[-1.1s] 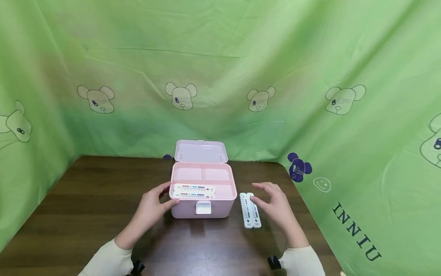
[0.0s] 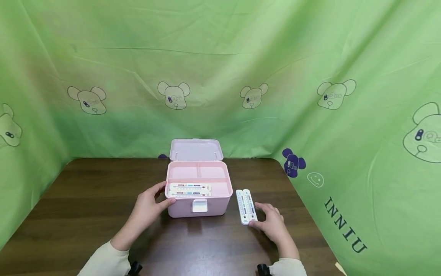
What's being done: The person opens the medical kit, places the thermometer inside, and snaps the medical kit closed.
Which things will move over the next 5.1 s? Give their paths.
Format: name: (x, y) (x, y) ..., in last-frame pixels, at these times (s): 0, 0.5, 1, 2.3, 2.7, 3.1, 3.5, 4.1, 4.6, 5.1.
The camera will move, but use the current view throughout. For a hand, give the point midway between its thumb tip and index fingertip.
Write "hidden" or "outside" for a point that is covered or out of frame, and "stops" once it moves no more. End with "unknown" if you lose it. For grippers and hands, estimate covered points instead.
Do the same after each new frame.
thermometer in white case: (250, 206) (250, 206) (250, 205) (259, 188) (259, 175) (256, 156) (246, 157) (231, 177) (225, 184) (218, 185)
right hand: (264, 213) (262, 214) (265, 215) (278, 197) (280, 182) (277, 164) (270, 162) (256, 175) (248, 179) (242, 182)

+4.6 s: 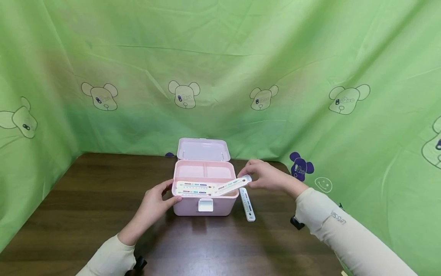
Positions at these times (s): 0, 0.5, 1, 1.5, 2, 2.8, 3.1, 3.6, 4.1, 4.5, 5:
thermometer in white case: (232, 186) (225, 186) (219, 188) (208, 189) (202, 190) (196, 193) stops
right hand: (255, 181) (249, 184) (244, 186) (236, 185) (229, 189) (224, 193) (224, 189) (236, 174) (254, 177) (261, 186) (265, 198)

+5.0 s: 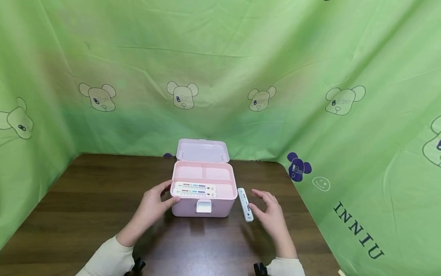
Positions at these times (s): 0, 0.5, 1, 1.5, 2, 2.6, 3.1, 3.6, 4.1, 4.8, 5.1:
thermometer in white case: (245, 205) (245, 205) (245, 204) (246, 204) (246, 202) (251, 197) (261, 178) (261, 165) (248, 165) (225, 178) (218, 180)
right hand: (263, 197) (263, 203) (261, 210) (258, 214) (260, 212) (269, 206) (282, 188) (284, 172) (273, 166) (249, 173) (243, 177)

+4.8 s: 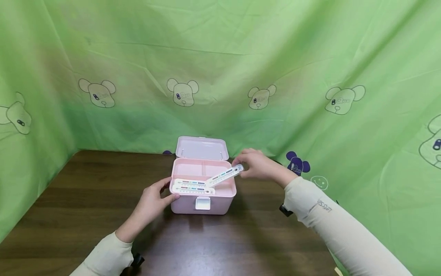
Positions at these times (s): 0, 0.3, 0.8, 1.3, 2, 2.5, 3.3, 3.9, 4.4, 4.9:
thermometer in white case: (225, 176) (217, 177) (212, 178) (203, 180) (196, 182) stops
left hand: (188, 186) (188, 186) (188, 186) (188, 186) (188, 186) (187, 184) (183, 166) (184, 154) (189, 154) (190, 155)
right hand: (248, 171) (242, 175) (239, 175) (232, 178) (224, 184) (222, 185) (231, 171) (242, 155) (240, 159) (240, 160)

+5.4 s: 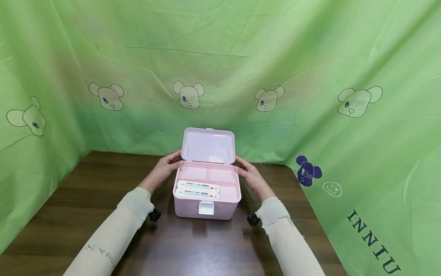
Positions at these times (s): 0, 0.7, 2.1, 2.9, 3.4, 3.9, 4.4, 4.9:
pink medical kit box: (207, 192) (207, 190) (206, 190) (207, 190) (207, 189) (207, 188) (206, 181) (207, 174)
left hand: (195, 156) (195, 155) (188, 156) (189, 163) (191, 169) (191, 178) (191, 175) (193, 170)
right hand: (246, 162) (247, 160) (254, 162) (251, 171) (252, 177) (251, 185) (247, 182) (246, 176)

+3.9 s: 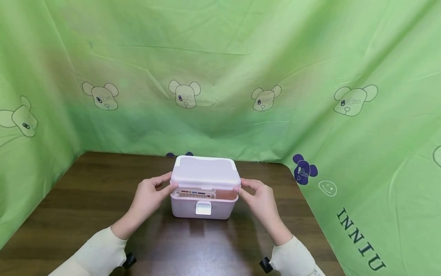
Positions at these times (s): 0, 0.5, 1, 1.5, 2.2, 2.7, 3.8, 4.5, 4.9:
pink medical kit box: (204, 189) (204, 181) (205, 175) stops
left hand: (188, 178) (188, 176) (190, 170) (191, 169) (194, 173) stops
right hand: (249, 184) (245, 182) (244, 176) (244, 175) (243, 183) (223, 190) (216, 186) (216, 179) (218, 180)

